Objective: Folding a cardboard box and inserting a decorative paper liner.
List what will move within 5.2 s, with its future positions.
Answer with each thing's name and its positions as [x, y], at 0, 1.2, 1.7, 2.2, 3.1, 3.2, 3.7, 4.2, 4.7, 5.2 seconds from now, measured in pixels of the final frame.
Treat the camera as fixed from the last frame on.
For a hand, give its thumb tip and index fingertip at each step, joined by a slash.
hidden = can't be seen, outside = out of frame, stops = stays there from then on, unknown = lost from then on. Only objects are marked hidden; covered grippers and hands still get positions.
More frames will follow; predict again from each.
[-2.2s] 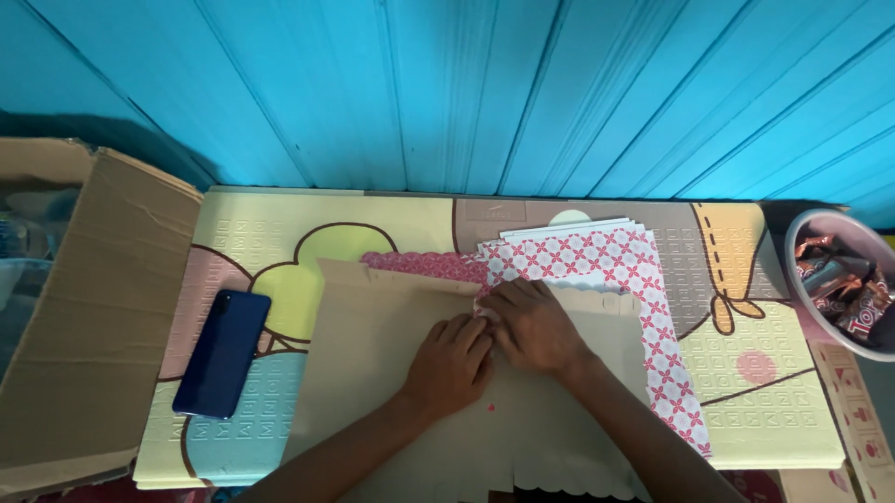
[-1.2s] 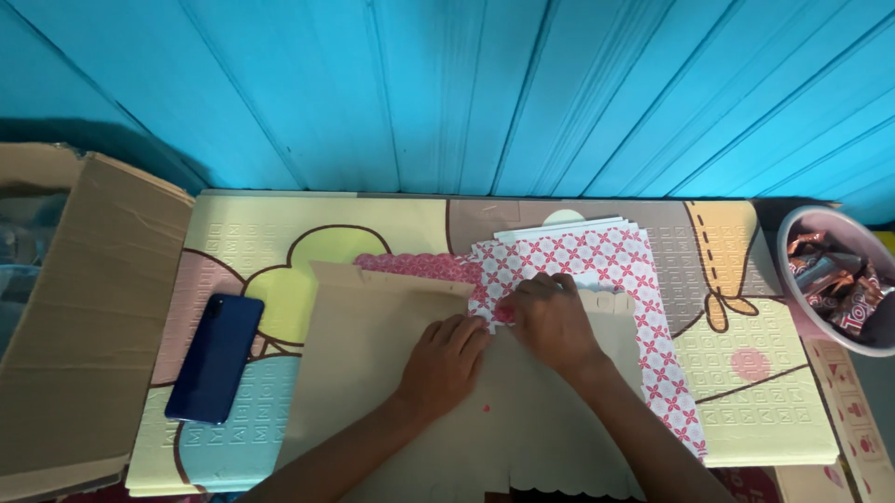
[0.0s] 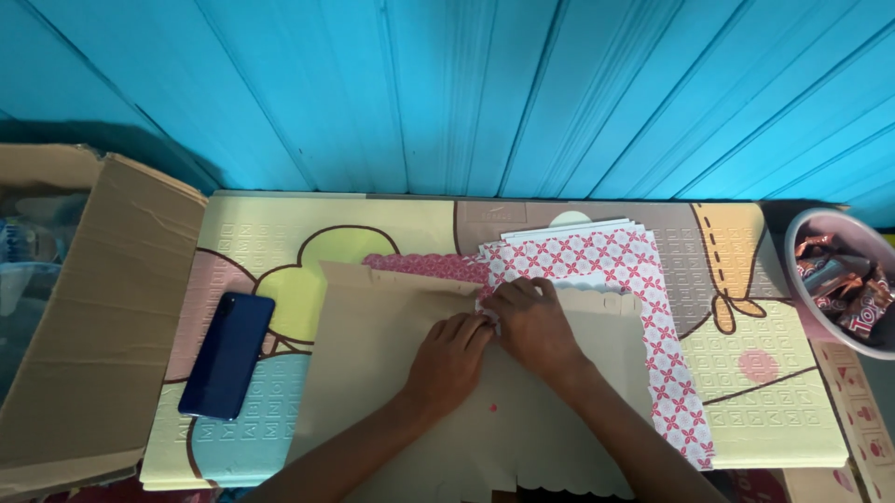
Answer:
left hand: [484, 348]/[492, 326] [480, 341]/[494, 331] [485, 344]/[495, 333] [493, 353]/[500, 333] [507, 362]/[507, 322] [512, 364]/[509, 320] [531, 370]/[511, 319] [532, 370]/[510, 321] [535, 383]/[517, 317] [507, 378]/[506, 360]
right hand: [498, 321]/[488, 304] [516, 320]/[499, 310] [519, 319]/[506, 308] [514, 311]/[505, 296] [515, 300]/[508, 298] [516, 299]/[507, 297] [523, 295]/[512, 289] [520, 297]/[512, 292] [523, 313]/[514, 303] [528, 332]/[528, 326]

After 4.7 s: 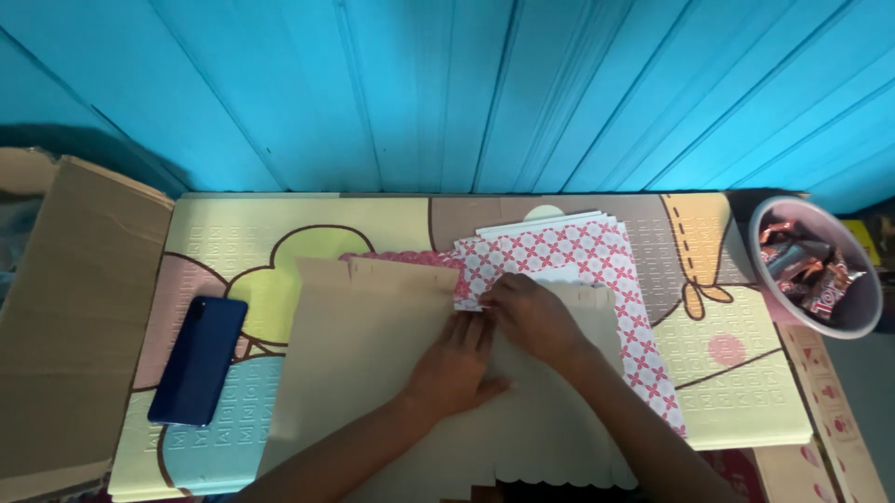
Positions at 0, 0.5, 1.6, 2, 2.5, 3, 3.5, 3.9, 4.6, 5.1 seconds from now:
flat cardboard box blank with pink patterned side: [449, 388] [438, 403] [459, 408] [487, 408] [505, 395] [497, 373] [482, 369] [480, 367] stops
left hand: [511, 383]/[490, 319] [482, 380]/[480, 361] [510, 420]/[501, 400] [533, 439]/[526, 409] [549, 467]/[539, 431] [546, 452]/[529, 429] [537, 437]/[509, 423] [531, 435]/[507, 435] [534, 438]/[515, 441] [534, 441]/[513, 447]
right hand: [495, 315]/[486, 305] [500, 333]/[500, 327] [532, 374]/[564, 396] [569, 383]/[589, 417] [606, 389]/[596, 423] [564, 409]/[535, 430] [542, 419]/[513, 435] [538, 418]/[507, 426] [556, 406]/[520, 441] [556, 400]/[524, 436]

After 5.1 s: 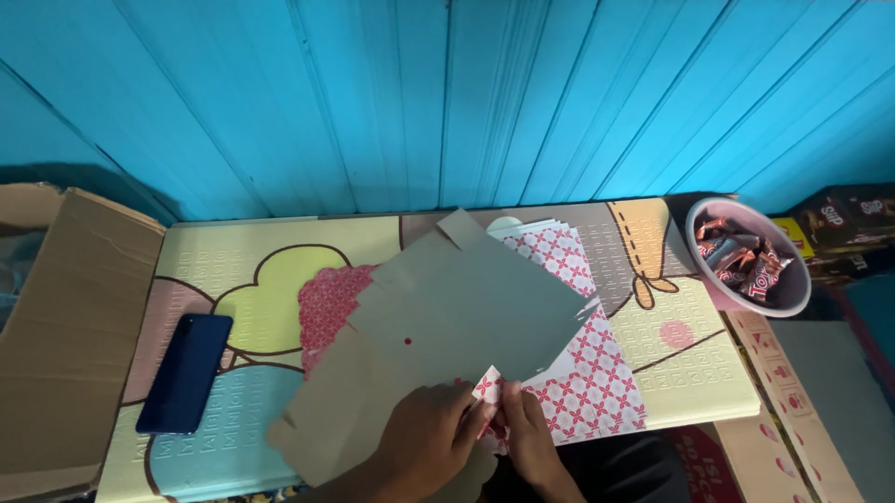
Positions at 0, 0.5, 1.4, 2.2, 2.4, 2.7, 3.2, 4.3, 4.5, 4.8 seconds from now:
flat cardboard box blank with pink patterned side: [434, 359] [435, 362] [435, 357] [437, 356] [435, 352] [439, 356] [436, 357] [458, 358] [471, 351] [470, 351]
left hand: [485, 413]/[468, 421] [488, 410]/[468, 415] [478, 405]/[465, 416] [467, 405]/[456, 411] [463, 406]/[452, 414] [464, 406]/[458, 411] [460, 413]/[454, 415] [481, 418]/[474, 419] stops
right hand: [512, 384]/[486, 421] [503, 388]/[484, 428] [498, 397]/[472, 430] [482, 407]/[471, 447] [478, 408]/[484, 450] [498, 390]/[481, 432] [499, 378]/[489, 429] [506, 410]/[499, 450] [513, 415]/[493, 442] [519, 395]/[482, 428]

